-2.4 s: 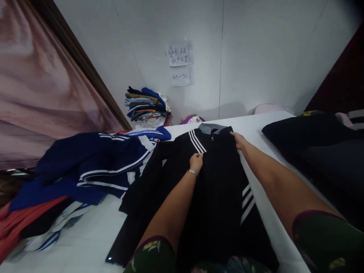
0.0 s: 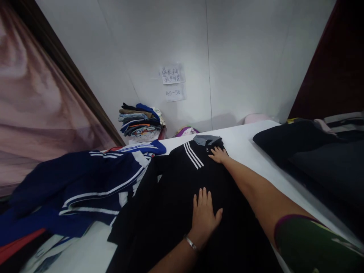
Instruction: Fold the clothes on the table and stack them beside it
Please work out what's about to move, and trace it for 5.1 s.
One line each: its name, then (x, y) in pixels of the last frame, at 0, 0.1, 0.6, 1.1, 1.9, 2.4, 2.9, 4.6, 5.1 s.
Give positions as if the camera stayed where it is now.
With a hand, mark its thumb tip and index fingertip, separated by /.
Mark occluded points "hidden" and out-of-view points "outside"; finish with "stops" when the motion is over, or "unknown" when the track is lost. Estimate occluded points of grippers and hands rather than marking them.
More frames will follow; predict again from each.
black jacket with white stripes: (196, 203) (197, 203) (203, 207) (205, 216) (200, 215) (201, 218) (203, 214) (207, 219) (213, 231)
left hand: (219, 209)/(210, 193) (219, 209)/(210, 193) (220, 208)/(210, 192) (222, 208)/(210, 192) (222, 209)/(211, 192) (221, 211)/(212, 195) (143, 213)/(137, 206) (158, 222)/(151, 209) (181, 223)/(181, 222)
right hand: (208, 154)/(211, 148) (208, 154)/(210, 149) (227, 167)/(226, 157) (258, 235)/(255, 204) (242, 260)/(232, 231) outside/(216, 251) outside/(215, 252) unknown

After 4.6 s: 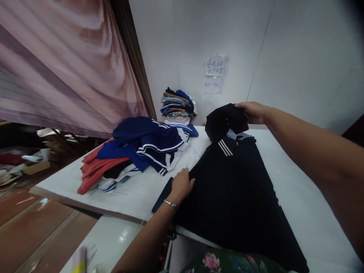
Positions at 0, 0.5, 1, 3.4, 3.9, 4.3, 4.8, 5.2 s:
black jacket with white stripes: (233, 190) (243, 193) (252, 190) (243, 187) (245, 192) (245, 192) (243, 192) (241, 193)
left hand: (193, 179)/(188, 169) (216, 182)/(214, 183) (251, 186)/(251, 189) (230, 143)/(229, 144) (226, 154)/(221, 150) (227, 160)/(223, 154) (228, 162)/(224, 152) (227, 152)/(219, 150)

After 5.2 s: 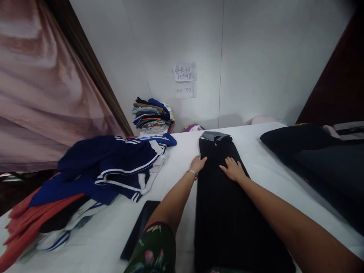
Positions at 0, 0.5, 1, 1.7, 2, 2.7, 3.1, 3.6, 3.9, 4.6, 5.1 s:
black jacket with white stripes: (227, 199) (223, 189) (223, 192) (231, 199) (214, 203) (184, 205) (213, 189) (215, 191) (219, 191) (223, 186) (220, 187)
left hand: (206, 158)/(200, 156) (213, 147)/(208, 143) (207, 151)/(203, 149) (219, 209)/(216, 194) (197, 207)/(201, 188) (152, 216)/(165, 203) (188, 194)/(195, 184) (188, 196)/(187, 185) (171, 199)/(168, 193) (178, 221)/(173, 214) (170, 212)/(160, 207)
right hand: (221, 167)/(226, 160) (221, 165)/(229, 159) (220, 165)/(229, 159) (237, 168)/(239, 161) (233, 180)/(232, 171) (227, 147)/(226, 149) unknown

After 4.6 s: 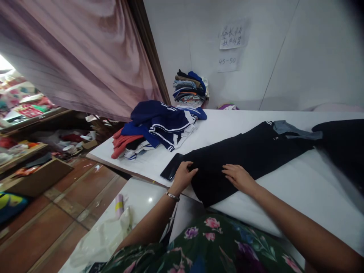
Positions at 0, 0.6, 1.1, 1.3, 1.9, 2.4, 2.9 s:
black jacket with white stripes: (239, 158) (235, 158) (232, 160) (231, 160) (227, 162) stops
left hand: (195, 169)/(193, 164) (191, 161)/(184, 158) (192, 153)/(187, 150) (197, 155)/(190, 148) (192, 156)/(192, 156) (196, 158)/(194, 158) (198, 156)/(197, 158)
right hand: (226, 175)/(220, 172) (223, 180)/(218, 177) (219, 160)/(220, 151) (219, 164)/(220, 155) (244, 145)/(251, 140) (251, 127)/(259, 124) (254, 128)/(261, 126)

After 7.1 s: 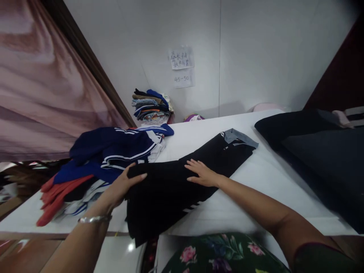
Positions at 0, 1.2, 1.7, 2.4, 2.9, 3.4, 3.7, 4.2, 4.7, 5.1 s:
black jacket with white stripes: (191, 182) hidden (219, 161) (204, 179) stops
left hand: (149, 173)/(142, 163) (209, 129)/(202, 128) (201, 147)/(197, 151) (183, 164)/(178, 164) (210, 172)/(207, 162) (210, 171)/(207, 162) (208, 153)/(206, 148) (209, 157)/(208, 147) (208, 158)/(209, 152) (206, 157)/(210, 155)

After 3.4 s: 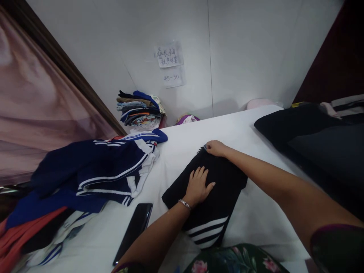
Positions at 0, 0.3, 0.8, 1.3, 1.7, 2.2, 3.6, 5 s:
left hand: (214, 183)/(209, 171) (210, 162)/(206, 155) (210, 165)/(208, 154) (209, 167)/(210, 159) (208, 166)/(211, 163) (207, 168)/(211, 164) (212, 151)/(210, 146) (208, 162)/(206, 153)
right hand: (209, 152)/(209, 152) (206, 148)/(209, 148) (208, 148)/(209, 147) (208, 147)/(209, 147) (206, 147)/(206, 148) (203, 145)/(202, 143) (231, 163)/(226, 148) (211, 165)/(211, 154)

